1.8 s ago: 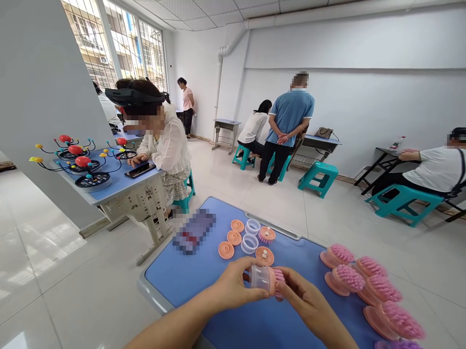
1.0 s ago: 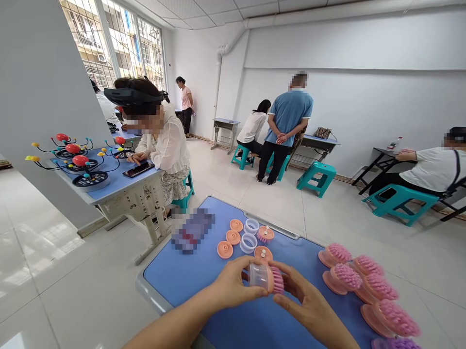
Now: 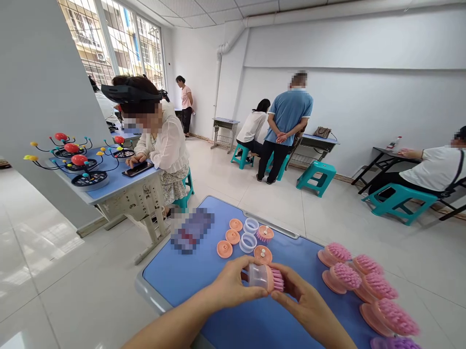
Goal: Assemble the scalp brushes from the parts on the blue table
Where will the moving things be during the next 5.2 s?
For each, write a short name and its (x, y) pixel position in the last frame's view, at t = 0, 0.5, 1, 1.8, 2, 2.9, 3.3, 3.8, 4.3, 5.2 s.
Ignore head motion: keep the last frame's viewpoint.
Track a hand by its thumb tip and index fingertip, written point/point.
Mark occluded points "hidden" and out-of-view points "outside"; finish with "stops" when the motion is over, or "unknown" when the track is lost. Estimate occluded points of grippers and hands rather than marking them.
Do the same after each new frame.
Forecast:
pink bristle brush head: (275, 280) (274, 279) (273, 278) (280, 275) (286, 268) (284, 273) (287, 275) (288, 280) (287, 280) (281, 280)
clear plastic cylinder: (258, 276) (257, 275) (256, 274) (264, 269) (270, 263) (267, 268) (269, 270) (269, 273) (270, 275) (266, 275)
round peach lid: (224, 249) (224, 249) (224, 249) (224, 249) (227, 247) (250, 263) (252, 265) (253, 271) stops
left hand: (267, 296)/(264, 267) (268, 295)/(264, 267) (264, 292)/(263, 269) (252, 267)/(247, 240) (231, 248)/(227, 232) (251, 275)/(253, 250) (256, 280)/(256, 258) (257, 290)/(259, 264) (258, 297)/(259, 268) (259, 289)/(264, 262)
right hand: (272, 289)/(266, 266) (271, 286)/(263, 265) (269, 285)/(262, 265) (272, 277)/(266, 260) (279, 271)/(274, 255) (273, 281)/(269, 258) (278, 286)/(273, 260) (282, 291)/(280, 269) (283, 291)/(283, 270) (276, 290)/(274, 271)

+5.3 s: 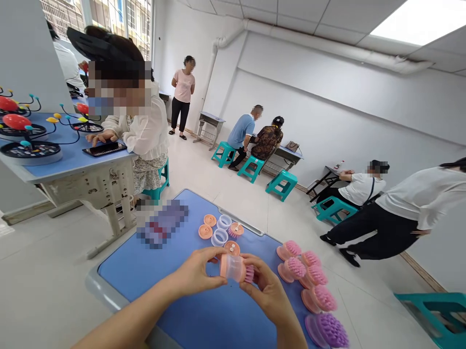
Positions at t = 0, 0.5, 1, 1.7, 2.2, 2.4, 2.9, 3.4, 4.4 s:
left hand: (225, 281)/(234, 255) (231, 274)/(233, 273) (230, 266)/(226, 280) (226, 275)/(231, 265) (227, 271)/(227, 275) (228, 272)/(227, 274) (225, 277)/(233, 254) (224, 278)/(234, 255) (224, 274)/(232, 252)
right hand: (241, 282)/(242, 265) (240, 285)/(239, 265) (239, 287)/(236, 265) (243, 277)/(239, 252) (238, 282)/(238, 263) (236, 282)/(236, 263) (242, 278)/(239, 253) stops

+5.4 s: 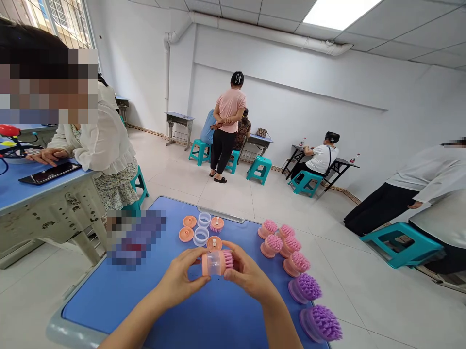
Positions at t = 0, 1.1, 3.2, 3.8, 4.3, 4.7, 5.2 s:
pink bristle brush head: (226, 261) (230, 260) (215, 274) (218, 268) (221, 263) (224, 259) (216, 265)
clear plastic cylinder: (214, 263) (215, 260) (203, 266) (200, 260) (203, 259) (203, 254) (202, 250)
round peach lid: (205, 265) (201, 268) (189, 274) (188, 268) (189, 273) stops
left hand: (206, 276)/(213, 252) (202, 258)/(210, 249) (209, 278)/(209, 262) (206, 270)/(203, 255) (207, 264)/(204, 252) (205, 255)/(204, 248) (201, 251)/(204, 242)
right hand: (223, 267)/(218, 250) (225, 272)/(226, 251) (215, 264)/(208, 252) unknown

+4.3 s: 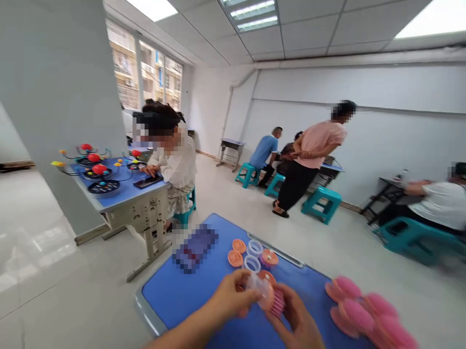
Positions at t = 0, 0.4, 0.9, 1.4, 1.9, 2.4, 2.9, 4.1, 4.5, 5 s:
clear plastic cylinder: (257, 288) (258, 282) (257, 277) (258, 294) (253, 275) (259, 289) (258, 290) (260, 296) (266, 297) (266, 299)
round peach lid: (242, 296) (243, 300) (245, 300) (246, 296) (241, 294) (244, 306) (244, 309) (242, 310) (247, 294) (247, 295)
left hand: (263, 295)/(257, 280) (262, 283)/(258, 276) (258, 278)/(259, 269) (270, 313)/(268, 287) (254, 273)/(255, 275) (264, 292)/(262, 282) (264, 281)/(261, 296) (263, 282)/(260, 306) (271, 309)/(269, 292) (270, 314)/(271, 288)

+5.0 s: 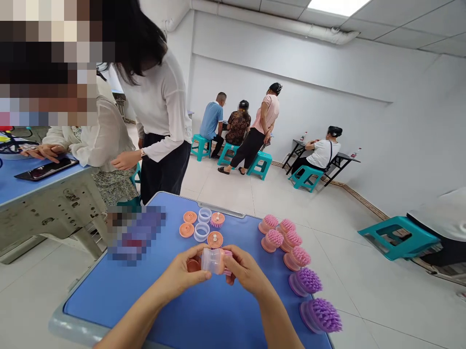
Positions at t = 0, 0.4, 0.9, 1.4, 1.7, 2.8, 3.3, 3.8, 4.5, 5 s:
pink bristle brush head: (225, 262) (224, 260) (222, 256) (224, 255) (222, 255) (225, 258) (224, 254) (213, 261) (222, 259) (222, 258)
clear plastic cylinder: (211, 261) (209, 259) (208, 256) (210, 257) (208, 255) (211, 260) (209, 255) (199, 261) (208, 258) (208, 258)
left hand: (213, 273)/(216, 249) (212, 262)/(216, 257) (212, 269)/(214, 248) (211, 270)/(214, 247) (211, 269)/(213, 245) (211, 275)/(214, 245) (190, 234)/(199, 231) (193, 249)/(194, 230) (195, 249)/(209, 243) (202, 260)/(208, 244)
right hand: (222, 255)/(216, 257) (218, 271)/(215, 252) (226, 259)/(218, 244) (222, 264)/(217, 245) (226, 261)/(216, 246) (221, 269)/(217, 250) (217, 263)/(215, 246) (209, 272)/(204, 253) (216, 272)/(216, 250) (218, 271)/(219, 250)

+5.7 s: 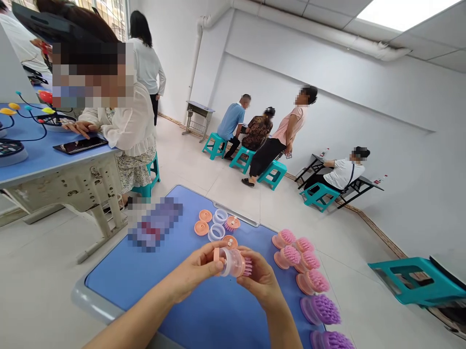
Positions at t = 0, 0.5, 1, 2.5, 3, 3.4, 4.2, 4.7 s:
round peach lid: (217, 259) (218, 260) (219, 263) (223, 267) stops
left hand: (226, 262)/(231, 244) (224, 257)/(231, 244) (226, 268)/(231, 245) (231, 277)/(234, 256) (232, 273)/(233, 255) (231, 275)/(233, 254) (228, 277)/(232, 253) (225, 275)/(231, 253)
right hand: (237, 278)/(240, 255) (238, 278)/(240, 255) (237, 280)/(238, 256) (243, 266)/(234, 253) (243, 272)/(238, 252) (247, 271)/(240, 246) (246, 261)/(237, 253) (243, 272)/(237, 256)

